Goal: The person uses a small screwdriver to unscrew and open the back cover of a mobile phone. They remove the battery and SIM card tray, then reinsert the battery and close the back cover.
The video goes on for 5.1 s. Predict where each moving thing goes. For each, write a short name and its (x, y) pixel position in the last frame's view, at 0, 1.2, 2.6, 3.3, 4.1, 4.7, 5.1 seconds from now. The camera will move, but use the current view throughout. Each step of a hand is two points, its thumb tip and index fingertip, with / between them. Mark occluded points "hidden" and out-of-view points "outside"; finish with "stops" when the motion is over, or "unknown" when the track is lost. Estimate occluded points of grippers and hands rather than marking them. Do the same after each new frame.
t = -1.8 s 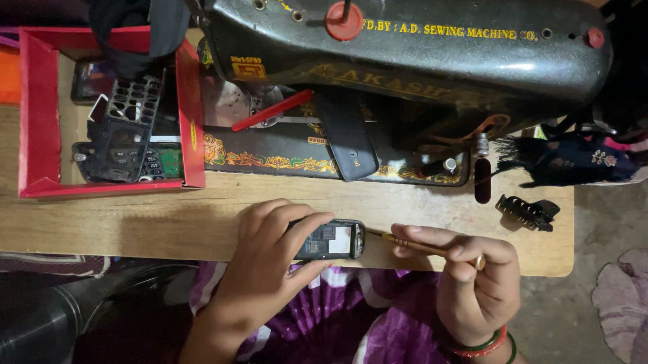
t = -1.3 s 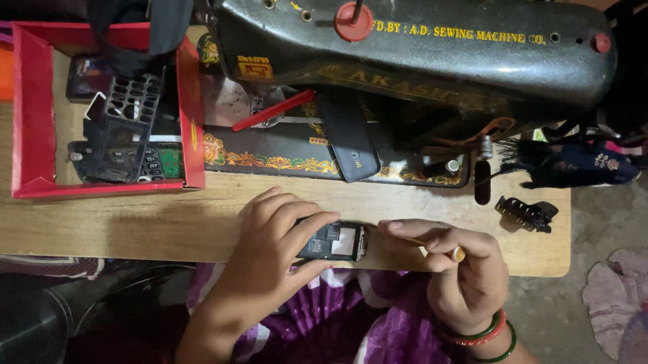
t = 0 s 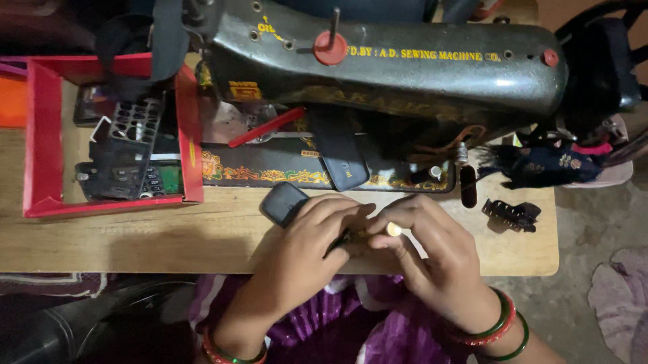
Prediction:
small gold screwdriver: (373, 233) (362, 225) stops
left hand: (346, 247)/(358, 207) (342, 238)/(366, 226) (351, 238)/(366, 226) (345, 229)/(357, 221) (356, 240)/(354, 217) (348, 236)/(353, 209) (347, 231)/(366, 225)
right hand: (378, 238)/(380, 222) (392, 249)/(356, 215) (375, 232)/(353, 201) (381, 230)/(370, 194) (357, 246)/(358, 211) (363, 237)/(358, 207) (376, 228)/(353, 204)

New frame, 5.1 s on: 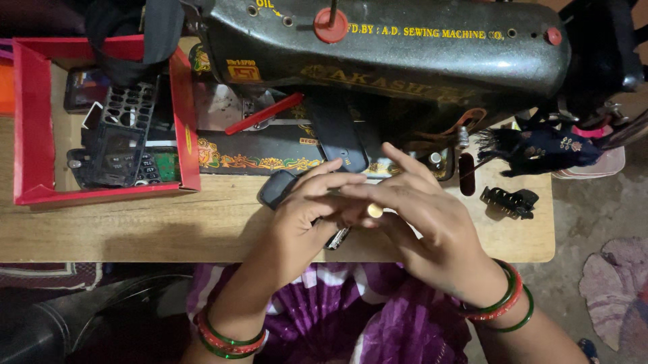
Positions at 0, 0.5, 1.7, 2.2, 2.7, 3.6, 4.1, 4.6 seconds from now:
left hand: (345, 220)/(365, 214) (352, 227)/(355, 196) (355, 226)/(347, 208) (355, 230)/(350, 208) (341, 220)/(352, 206) (350, 219)/(358, 205) (357, 227)/(351, 200) (361, 233)/(356, 207)
right hand: (375, 215)/(353, 190) (361, 220)/(351, 201) (356, 223)/(360, 206) (356, 236)/(358, 210) (360, 230)/(354, 190) (369, 215)/(365, 193) (361, 222)/(365, 204) (358, 236)/(355, 210)

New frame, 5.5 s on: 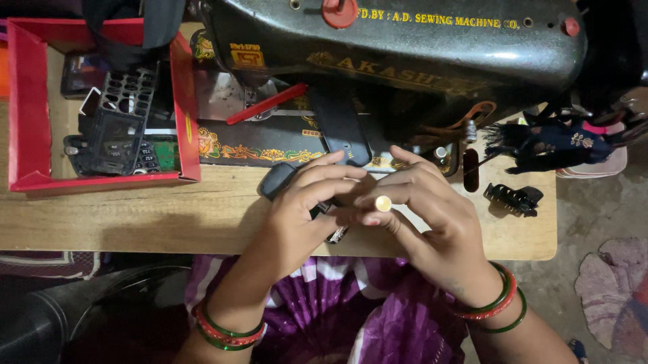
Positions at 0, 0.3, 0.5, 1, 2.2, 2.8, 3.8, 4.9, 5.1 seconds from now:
black mobile phone without back cover: (305, 201) (307, 201) (308, 202) (310, 206) (306, 216) (305, 215) (301, 215) (294, 210) (292, 211)
small gold screwdriver: (368, 207) (385, 205) (412, 206) (422, 228) (410, 239) (401, 249) (375, 235) (368, 211) (358, 217)
left hand: (341, 216)/(355, 196) (349, 201)/(361, 182) (340, 201)/(353, 186) (352, 250)/(326, 176) (353, 247)/(339, 213) (347, 252)/(337, 213) (361, 253)/(362, 175) (341, 220)/(353, 204) (348, 224)/(359, 201)
right hand: (366, 214)/(367, 203) (386, 205)/(389, 200) (431, 203)/(432, 189) (446, 229)/(448, 220) (424, 247)/(431, 239) (402, 255)/(414, 250) (388, 235)/(372, 223) (357, 220)/(367, 204) (365, 221)/(354, 206)

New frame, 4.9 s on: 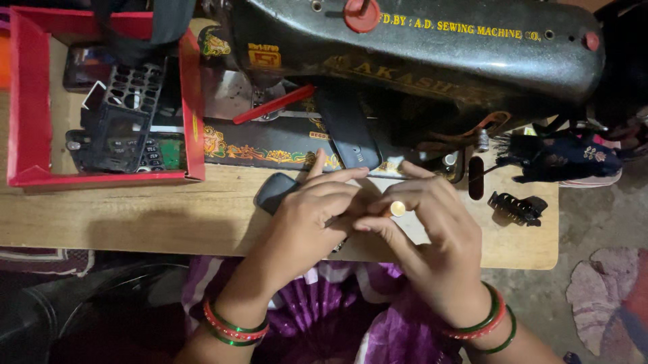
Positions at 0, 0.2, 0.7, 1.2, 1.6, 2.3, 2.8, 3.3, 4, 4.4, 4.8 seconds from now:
small gold screwdriver: (379, 214) (369, 221) (367, 216) (369, 221) (375, 220) (372, 227) (363, 218) (367, 214) (366, 213) (357, 202) (357, 207)
left hand: (348, 222)/(361, 207) (354, 226)/(367, 203) (361, 226)/(359, 209) (358, 227)/(371, 216) (364, 226)/(364, 210) (361, 225)/(360, 212) (354, 221)/(361, 207) (342, 220)/(358, 196) (340, 213)/(364, 196) (361, 218)/(356, 191) (345, 210)/(362, 197)
right hand: (367, 223)/(378, 208) (375, 225)/(367, 209) (361, 232)/(369, 199) (375, 222)/(354, 194) (360, 227)/(371, 183) (365, 235)/(367, 200) (368, 221)/(364, 158) (366, 216)/(366, 212) (371, 215)/(364, 197) (362, 230)/(362, 211) (374, 208)/(371, 193)

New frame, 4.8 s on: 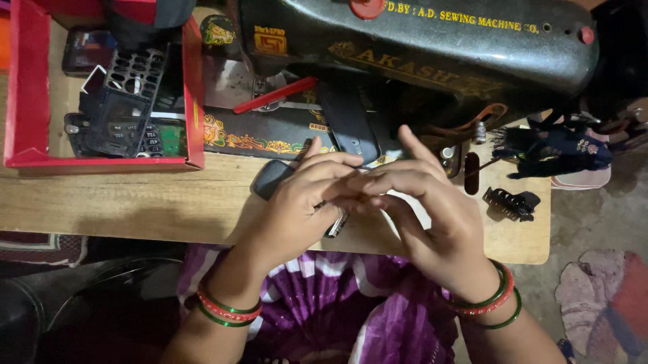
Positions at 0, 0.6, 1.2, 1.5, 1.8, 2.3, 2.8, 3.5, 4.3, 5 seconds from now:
black mobile phone without back cover: (298, 198) (297, 199) (297, 199) (298, 200) (297, 199) (299, 198) (299, 197) (309, 195) (307, 201) (300, 212)
small gold screwdriver: (359, 197) (361, 198) (362, 199) (362, 200) (367, 196) (378, 190) (420, 179) (435, 206) (429, 208) (420, 210)
left hand: (346, 203)/(362, 190) (342, 202)/(360, 197) (358, 203)/(358, 185) (355, 210)/(354, 190) (363, 207)/(348, 185) (346, 190)/(358, 179) (365, 212)/(359, 183) (352, 114)/(355, 111) (333, 219)/(290, 150) (332, 240)/(271, 179)
right hand: (376, 199)/(374, 182) (381, 189)/(369, 166) (371, 205)/(351, 185) (376, 207)/(361, 179) (354, 204)/(367, 187) (372, 193)/(379, 187) (424, 179)/(429, 166) (442, 205)/(444, 195) (435, 207)/(439, 199) (426, 209)/(429, 201)

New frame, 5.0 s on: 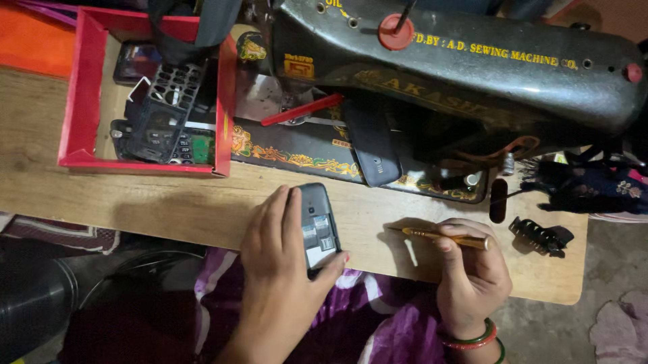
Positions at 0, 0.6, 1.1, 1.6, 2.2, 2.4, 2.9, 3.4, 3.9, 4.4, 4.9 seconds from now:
black mobile phone without back cover: (317, 229) (313, 225) (307, 227) (313, 234) (315, 229) (318, 229) (322, 235) (326, 234) (328, 234) (329, 229) (333, 217)
small gold screwdriver: (438, 237) (439, 236) (437, 237) (429, 231) (432, 232) (428, 235) (429, 248) (378, 296) (376, 295) (372, 288) (362, 254)
left hand: (346, 258)/(291, 195) (322, 254)/(296, 194) (313, 260)/(291, 197) (312, 265)/(303, 201) (296, 266)/(282, 218) (295, 269)/(284, 221) (292, 267)/(293, 229) (295, 267)/(296, 227) (299, 265)/(300, 228) (307, 263)/(301, 223) (334, 259)/(330, 206)
right hand: (444, 236)/(448, 228) (443, 235)/(447, 228) (444, 237)/(447, 228) (440, 235)/(441, 227) (444, 233)/(443, 226) (440, 236)/(438, 230) (439, 253)/(438, 245) (376, 293)/(386, 292) (364, 300)/(374, 301) (358, 291)/(368, 285) (356, 255)/(355, 240)

